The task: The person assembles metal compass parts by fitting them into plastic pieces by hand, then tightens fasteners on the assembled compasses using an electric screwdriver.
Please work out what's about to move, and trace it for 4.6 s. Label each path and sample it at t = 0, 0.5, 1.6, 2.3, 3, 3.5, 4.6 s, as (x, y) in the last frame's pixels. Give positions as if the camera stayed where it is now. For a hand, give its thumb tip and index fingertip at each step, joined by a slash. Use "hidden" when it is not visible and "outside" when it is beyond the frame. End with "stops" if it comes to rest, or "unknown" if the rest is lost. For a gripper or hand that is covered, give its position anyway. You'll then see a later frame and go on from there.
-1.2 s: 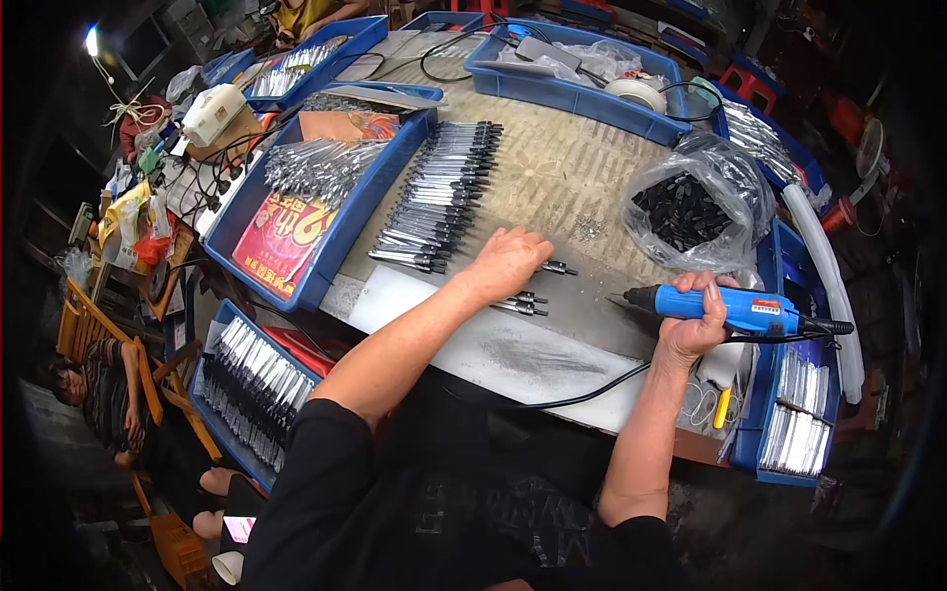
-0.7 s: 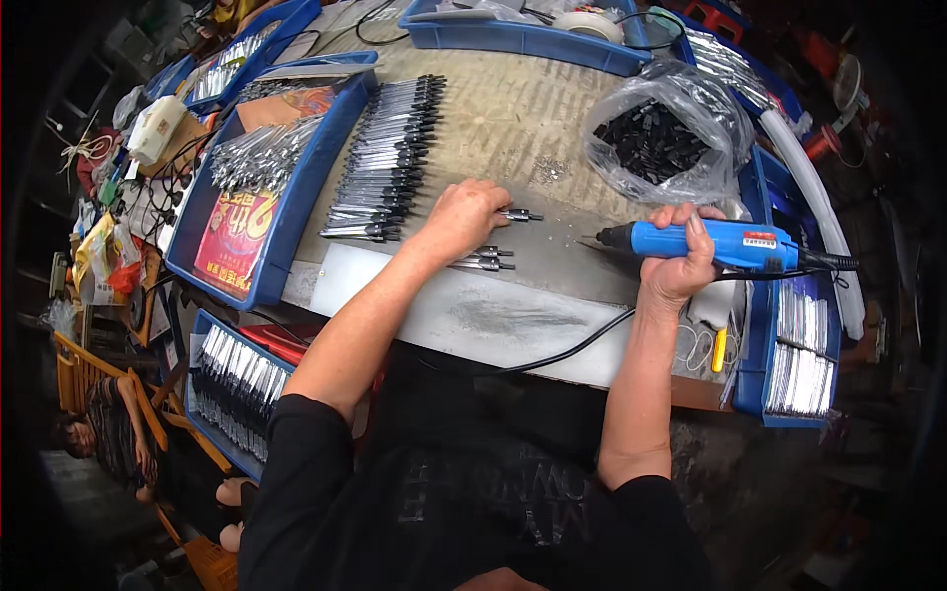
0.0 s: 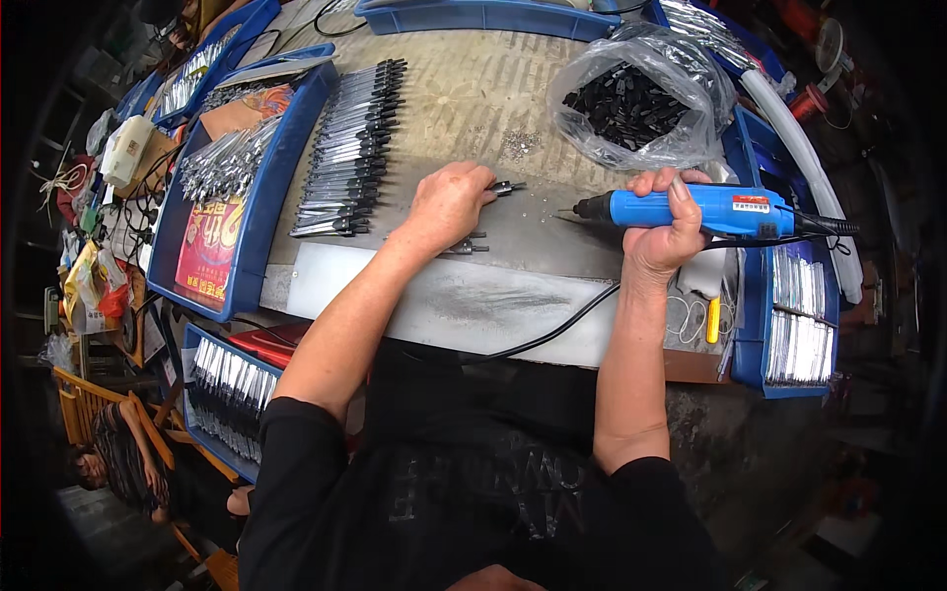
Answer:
blue electric screwdriver: (698, 210) (699, 209) (659, 154) (636, 135) (607, 98) (613, 112) (656, 159)
metal compass with black plastic head: (497, 189) (524, 190) (531, 193) (536, 192) (533, 195) (537, 193) (531, 216)
left hand: (490, 194)/(486, 183) (517, 196)/(511, 185) (523, 198)/(519, 194) (527, 199)/(524, 195) (522, 197)/(522, 195) (517, 198)/(524, 196) (509, 216)/(511, 216)
right hand: (674, 179)/(686, 165) (675, 179)/(686, 166) (606, 129)/(631, 117) (581, 118)/(604, 107) (544, 110)/(562, 98) (542, 119)/(568, 100) (592, 144)/(621, 121)

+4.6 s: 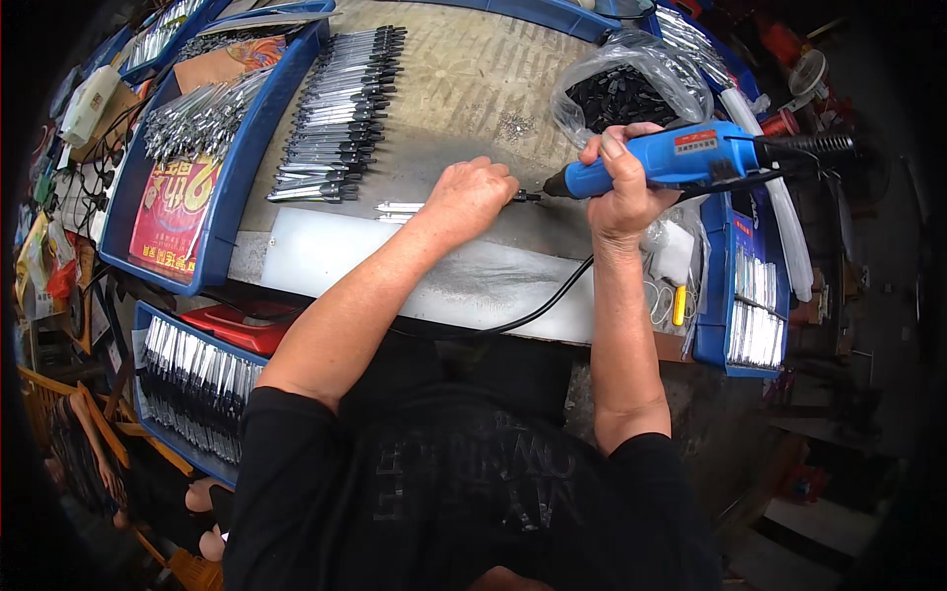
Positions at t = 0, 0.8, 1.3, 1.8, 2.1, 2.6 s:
blue electric screwdriver: (661, 160) (638, 141) (623, 130) (595, 102) (629, 142) (678, 203)
metal compass with black plastic head: (518, 197) (518, 197) (520, 199) (523, 197) (521, 192) (447, 190)
left hand: (496, 194)/(498, 195) (497, 196)/(499, 197) (497, 196)/(499, 197) (499, 199)/(507, 198) (499, 195)/(502, 194) (434, 191)/(431, 184)

